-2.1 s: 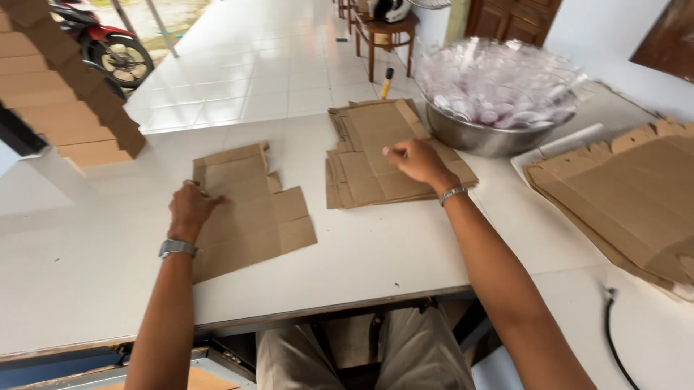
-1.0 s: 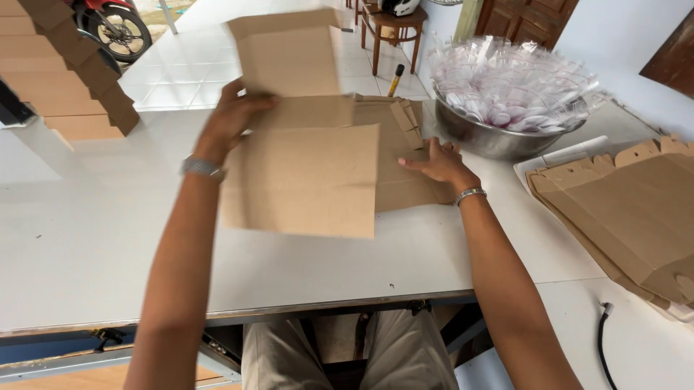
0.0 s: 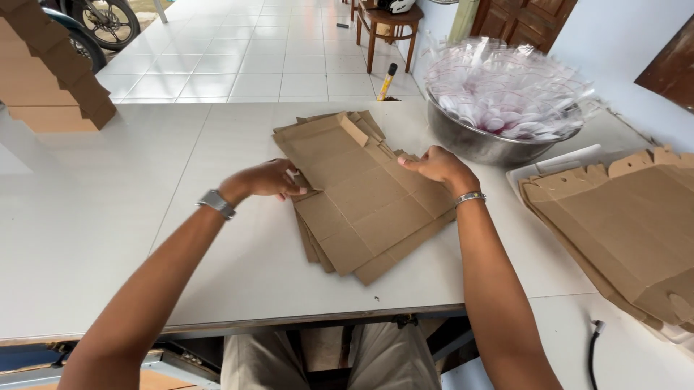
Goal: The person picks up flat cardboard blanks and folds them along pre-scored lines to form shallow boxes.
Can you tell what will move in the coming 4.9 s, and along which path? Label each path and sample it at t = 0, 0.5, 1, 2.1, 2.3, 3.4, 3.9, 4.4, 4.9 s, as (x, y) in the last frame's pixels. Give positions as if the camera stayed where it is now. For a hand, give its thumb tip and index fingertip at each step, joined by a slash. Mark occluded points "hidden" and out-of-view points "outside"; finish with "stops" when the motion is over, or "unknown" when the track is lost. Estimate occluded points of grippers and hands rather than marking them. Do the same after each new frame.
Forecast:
stack of flat cardboard blanks: (360, 195) (367, 215) (364, 236) (345, 219) (358, 225) (327, 165) (324, 105) (315, 126) (318, 144)
left hand: (317, 192)/(298, 170) (353, 143)/(341, 127) (339, 162)/(318, 143) (333, 159)/(309, 137) (336, 165)/(312, 135) (262, 153)/(252, 121) (241, 114)/(219, 83) (244, 124)/(229, 98) (211, 120)/(270, 157)
right hand: (398, 167)/(427, 165) (398, 190)/(433, 193) (411, 210)/(427, 199) (359, 171)/(382, 161) (450, 222)/(481, 224) (410, 148)/(424, 151) (407, 117)/(421, 107) (377, 135)/(395, 117) (363, 144)/(381, 149)

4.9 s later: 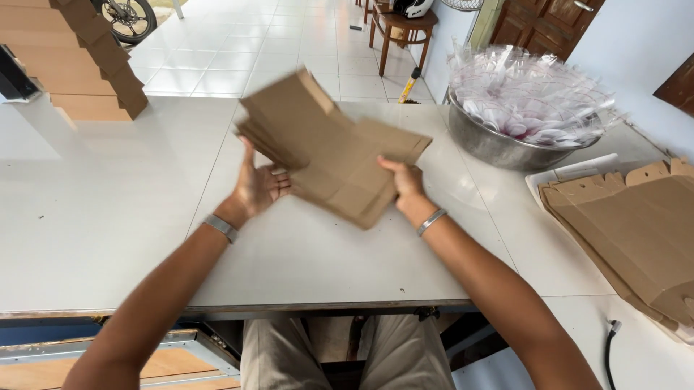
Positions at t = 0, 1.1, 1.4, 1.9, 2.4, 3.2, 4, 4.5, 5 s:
stack of flat cardboard blanks: (331, 152) (317, 204) (322, 95) (338, 111) (335, 117) (338, 121) (333, 133) (337, 106) (342, 126)
left hand: (238, 128)/(286, 162) (288, 184)/(277, 155) (296, 110)/(254, 60) (300, 100)/(271, 71) (306, 91)/(274, 61) (317, 94)/(285, 59) (315, 83)/(287, 42) (310, 56)/(253, 10) (299, 46)/(292, 30)
right hand: (373, 153)/(388, 158) (353, 178)/(360, 177) (367, 106)/(379, 87) (382, 107)/(392, 97) (389, 82)/(398, 60) (388, 53)/(396, 41) (381, 10)/(367, 10) (389, 40)/(390, 29) (399, 59)/(420, 95)

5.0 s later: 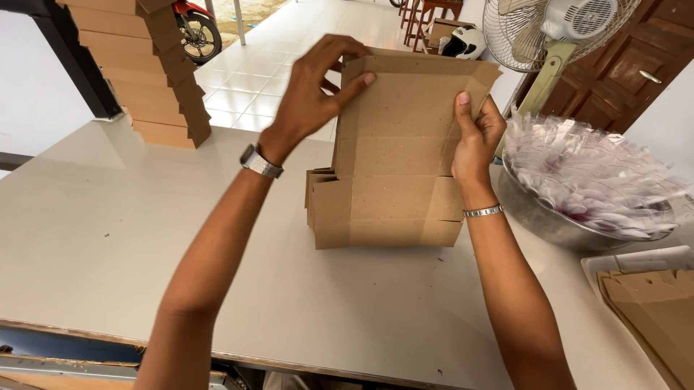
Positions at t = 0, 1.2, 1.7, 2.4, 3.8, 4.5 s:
stack of flat cardboard blanks: (399, 152) (384, 161) (405, 171) (368, 184) (368, 253) (368, 254)
left hand: (373, 75)/(368, 59) (366, 130)/(343, 100) (375, 117)/(365, 74) (333, 149)/(315, 134) (344, 318)/(331, 304) (353, 313)/(324, 298)
right hand: (463, 94)/(480, 130) (426, 109)/(434, 107) (439, 75)/(452, 58) (438, 253)/(403, 275) (446, 250)/(450, 275) (449, 251)/(463, 293)

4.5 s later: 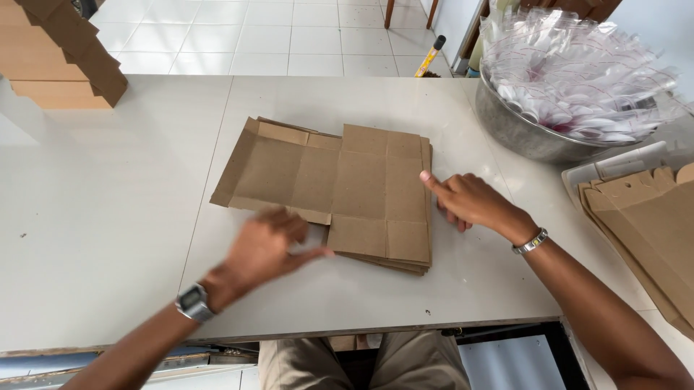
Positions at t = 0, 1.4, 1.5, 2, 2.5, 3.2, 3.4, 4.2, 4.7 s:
stack of flat cardboard blanks: (338, 190) (322, 190) (323, 193) (338, 187) (340, 184) (346, 186) stops
left hand: (332, 253)/(299, 244) (339, 287)/(346, 284) (300, 260)/(302, 256) (249, 115)/(240, 154) (257, 108)/(250, 150) (259, 125)/(259, 148) (228, 162)/(215, 144) (244, 189)/(233, 157) (242, 192)/(235, 146)
right hand: (425, 173)/(442, 214) (356, 123)/(390, 143) (382, 120)/(423, 141) (423, 153)/(431, 208) (413, 169)/(432, 215) (425, 161)/(438, 213) stops

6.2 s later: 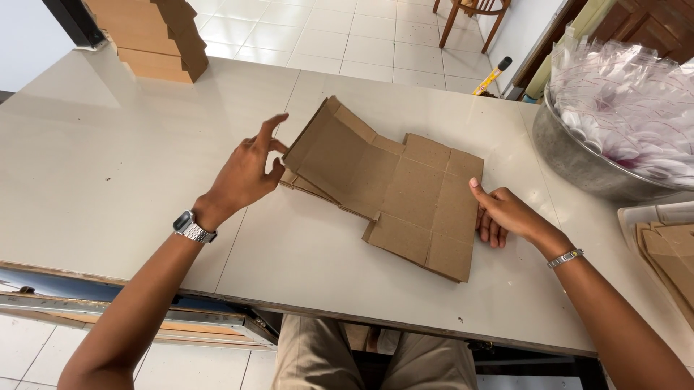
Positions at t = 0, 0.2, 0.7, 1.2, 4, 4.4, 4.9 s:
left hand: (273, 166)/(287, 119) (261, 167)/(275, 160) (344, 145)/(339, 129) (319, 119)/(284, 142) (328, 179)/(342, 154) (482, 216)/(496, 187) (465, 204)/(485, 186)
right hand: (471, 180)/(473, 230) (471, 181)/(474, 232) (442, 200)/(445, 173) (461, 175)/(467, 201) outside outside outside

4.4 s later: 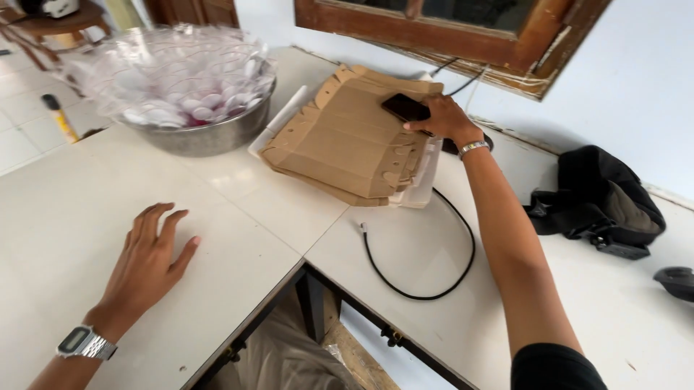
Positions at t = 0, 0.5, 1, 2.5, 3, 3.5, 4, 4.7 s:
black smartphone: (409, 109) (502, 148) (538, 177) (479, 127) (486, 122) (484, 117) stops
left hand: (196, 245)/(184, 214) (179, 246)/(178, 219) (194, 235)/(201, 222) (192, 233)/(199, 219) (193, 232)/(201, 218) (194, 232)/(201, 218) (269, 185)/(271, 164) (254, 196)/(257, 176)
right hand: (405, 127)/(425, 116) (540, 153)/(499, 136) (577, 172)/(528, 160) (496, 129)/(493, 128) (503, 116)/(504, 112) (550, 70)/(541, 67) (333, 190)/(333, 163) (487, 117)/(487, 103)

